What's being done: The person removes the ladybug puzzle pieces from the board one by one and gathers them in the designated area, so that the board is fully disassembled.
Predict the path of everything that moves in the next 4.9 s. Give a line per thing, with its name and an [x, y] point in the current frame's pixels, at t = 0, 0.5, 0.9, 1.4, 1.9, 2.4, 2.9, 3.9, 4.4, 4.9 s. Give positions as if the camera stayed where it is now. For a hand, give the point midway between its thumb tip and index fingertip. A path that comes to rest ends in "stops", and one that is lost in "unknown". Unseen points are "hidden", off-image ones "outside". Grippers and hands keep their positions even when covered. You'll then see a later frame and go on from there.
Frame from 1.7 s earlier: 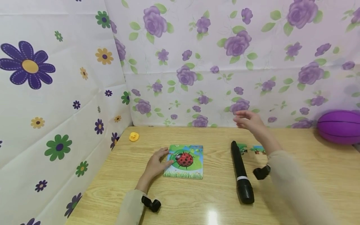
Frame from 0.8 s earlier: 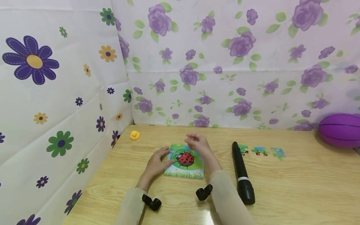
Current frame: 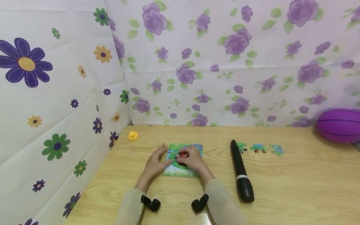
green puzzle piece with ladybug head: [174, 159] [174, 158] [174, 158] [174, 158] [175, 157] [176, 155] [178, 146] [195, 111] [234, 88] [252, 103]
right hand: [176, 154] [176, 157] [176, 157] [176, 154] [175, 153] [177, 148] [181, 140] [198, 107] [236, 84] [253, 99]

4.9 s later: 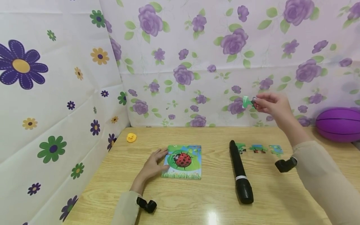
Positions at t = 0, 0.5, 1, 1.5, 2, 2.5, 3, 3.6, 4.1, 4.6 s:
green puzzle piece with ladybug head: [249, 103] [254, 135] [251, 153] [247, 158] stops
right hand: [251, 99] [253, 132] [249, 149] [246, 154] [245, 156] [246, 154] [243, 137] [225, 120] [192, 119] [184, 142]

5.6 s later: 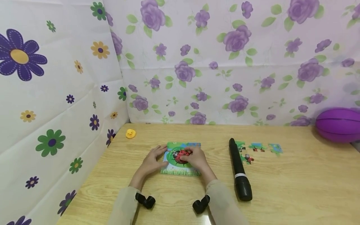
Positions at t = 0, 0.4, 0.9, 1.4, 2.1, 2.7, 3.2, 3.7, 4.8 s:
red black-spotted puzzle piece: [182, 156] [182, 156] [182, 156] [182, 156] [182, 155] [182, 151] [183, 128] [208, 103] [255, 144]
right hand: [180, 152] [180, 155] [180, 155] [180, 155] [182, 152] [183, 147] [184, 124] [210, 101] [253, 138]

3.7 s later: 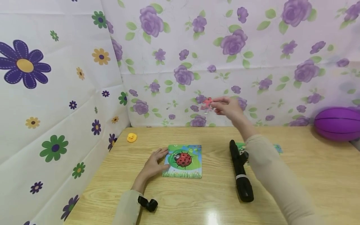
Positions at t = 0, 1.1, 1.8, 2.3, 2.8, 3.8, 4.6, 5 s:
red black-spotted puzzle piece: [208, 106] [255, 144] [262, 158] stops
right hand: [209, 103] [253, 138] [260, 152] [259, 155] [259, 157] [258, 154] [244, 139] [218, 119]

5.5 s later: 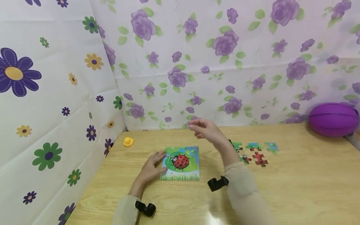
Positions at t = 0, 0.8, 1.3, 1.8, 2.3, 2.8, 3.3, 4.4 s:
right hand: [188, 125] [188, 149] [190, 156] [189, 158] [189, 159] [188, 158] [189, 159] [192, 157]

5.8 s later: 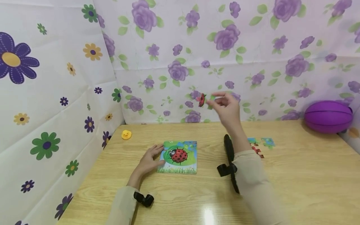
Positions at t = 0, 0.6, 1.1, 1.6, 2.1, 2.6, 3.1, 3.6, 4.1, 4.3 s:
light green and red puzzle piece: [205, 101] [248, 110] [265, 135] [271, 150] [271, 152] stops
right hand: [207, 99] [248, 108] [265, 131] [270, 143] [269, 148] [270, 150] [270, 144] [244, 126] [205, 113] [190, 117]

